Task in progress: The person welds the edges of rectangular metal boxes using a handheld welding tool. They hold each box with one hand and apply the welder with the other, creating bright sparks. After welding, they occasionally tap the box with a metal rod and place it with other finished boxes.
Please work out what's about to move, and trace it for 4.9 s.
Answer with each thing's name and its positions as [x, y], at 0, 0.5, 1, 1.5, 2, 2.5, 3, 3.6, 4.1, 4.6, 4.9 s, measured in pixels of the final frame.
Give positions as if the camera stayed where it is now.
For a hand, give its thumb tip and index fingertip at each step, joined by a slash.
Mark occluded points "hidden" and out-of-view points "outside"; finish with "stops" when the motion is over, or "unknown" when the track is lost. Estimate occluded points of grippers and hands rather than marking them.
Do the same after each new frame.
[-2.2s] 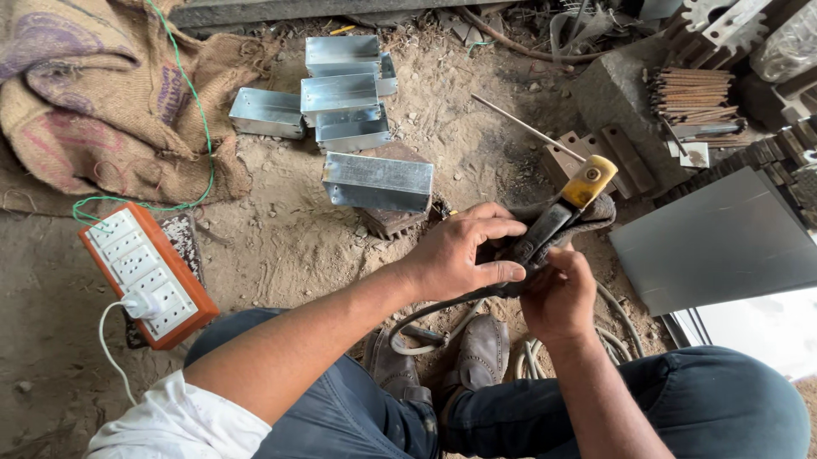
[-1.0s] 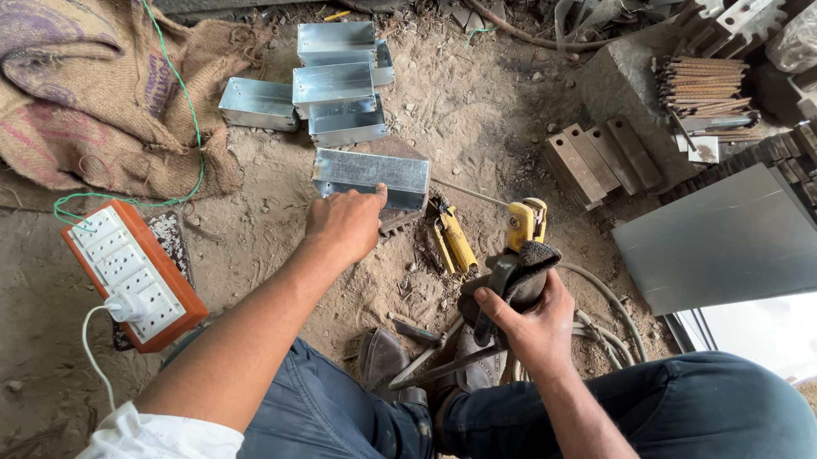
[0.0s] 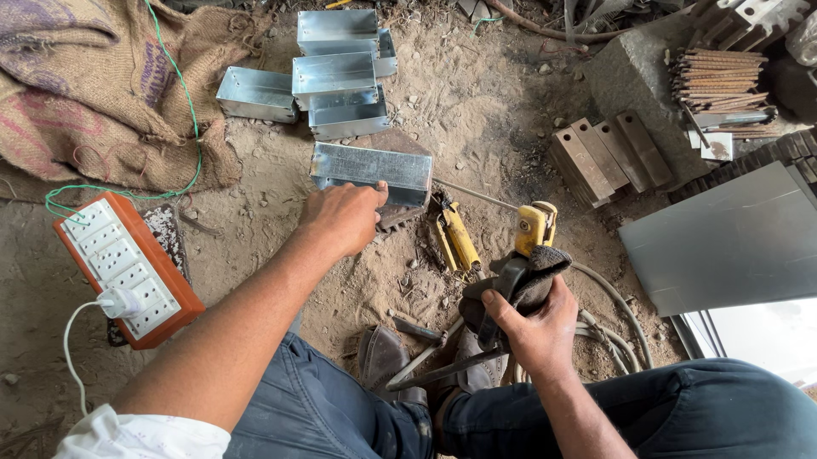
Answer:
yellow and black welding electrode holder: [523, 261] [521, 261] [519, 260] [524, 260] [519, 258] [519, 257] [520, 257] [519, 263] [514, 262] [524, 260] [543, 255]
right hand: [486, 299]/[508, 277] [486, 298]/[510, 282] [487, 298]/[508, 281] [491, 297]/[515, 279] [488, 297]/[511, 283] [490, 297]/[509, 280] [490, 297]/[510, 279] [484, 302]/[514, 283] [483, 297]/[503, 274] [493, 292]/[510, 273] [508, 287]/[530, 258]

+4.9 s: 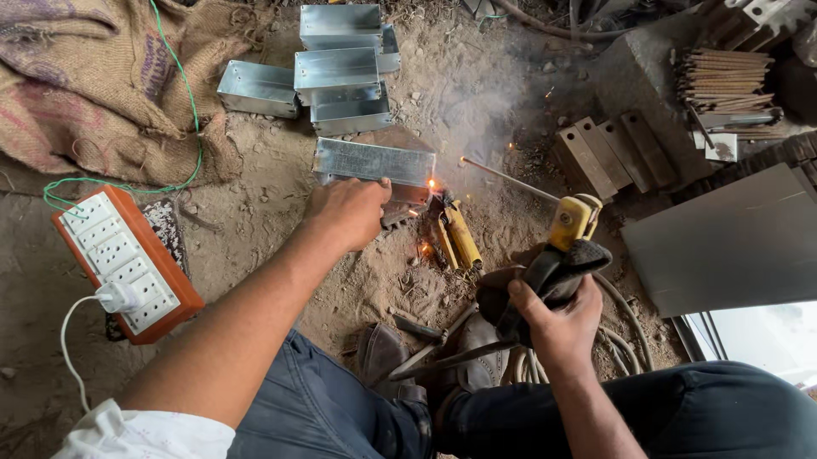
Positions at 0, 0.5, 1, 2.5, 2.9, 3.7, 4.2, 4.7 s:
yellow and black welding electrode holder: [553, 255] [541, 252] [531, 244] [530, 246] [529, 247] [534, 239] stops
left hand: [367, 210]/[385, 199] [373, 216]/[386, 200] [389, 211]/[381, 184] [389, 215]/[382, 195] [390, 213]/[383, 195] [393, 218]/[372, 223] [394, 218]/[372, 221] [396, 214]/[375, 212]
right hand: [517, 287]/[539, 259] [506, 288]/[527, 274] [499, 280]/[518, 267] [498, 282]/[513, 266] [501, 279]/[520, 258] [500, 267]/[519, 258] stops

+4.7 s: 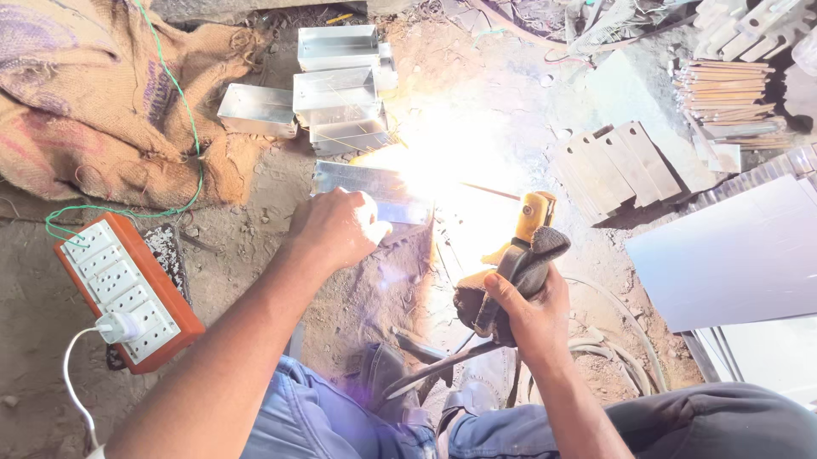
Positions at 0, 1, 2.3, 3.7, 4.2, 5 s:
yellow and black welding electrode holder: [522, 247] [521, 248] [524, 250] [559, 250] [571, 262] [568, 319]
left hand: [388, 228]/[368, 226] [390, 232]/[368, 231] [389, 233]/[370, 239] [382, 226]/[364, 233] [378, 215]/[357, 223] [370, 206]/[354, 214]
right hand: [492, 279]/[509, 265] [488, 281]/[500, 264] [494, 280]/[507, 271] [528, 269]/[540, 262] [548, 262]/[558, 262] [561, 298]/[556, 305]

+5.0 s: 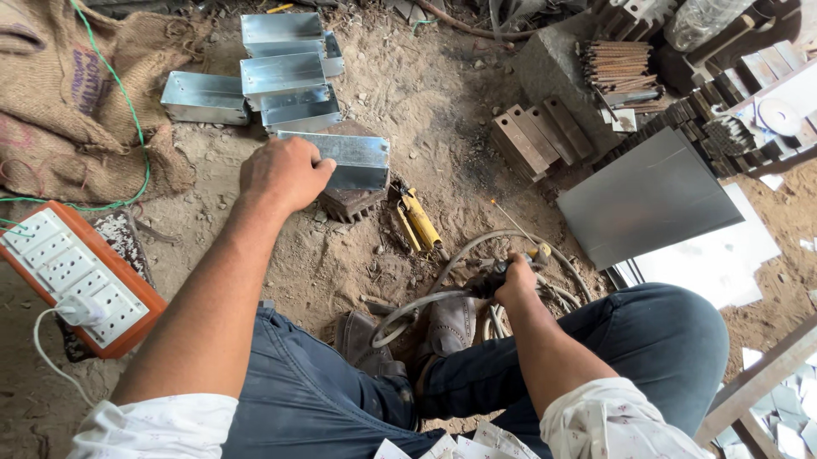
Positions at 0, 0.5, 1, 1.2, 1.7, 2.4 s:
yellow and black welding electrode holder: [517, 266] [499, 273] [491, 280] stops
rectangular metal box: [333, 161] [330, 165] [330, 166] [336, 167] [345, 164] [361, 187]
left hand: [334, 166]/[319, 176] [303, 149]/[303, 154] [264, 117]/[266, 118] [309, 138]/[305, 138] [335, 169]/[331, 157] [332, 145]/[343, 153]
right hand: [510, 251]/[506, 258] [524, 256]/[546, 270] [514, 151]/[510, 125] [491, 218]/[482, 201] [478, 245]/[464, 220] [472, 255]/[453, 226]

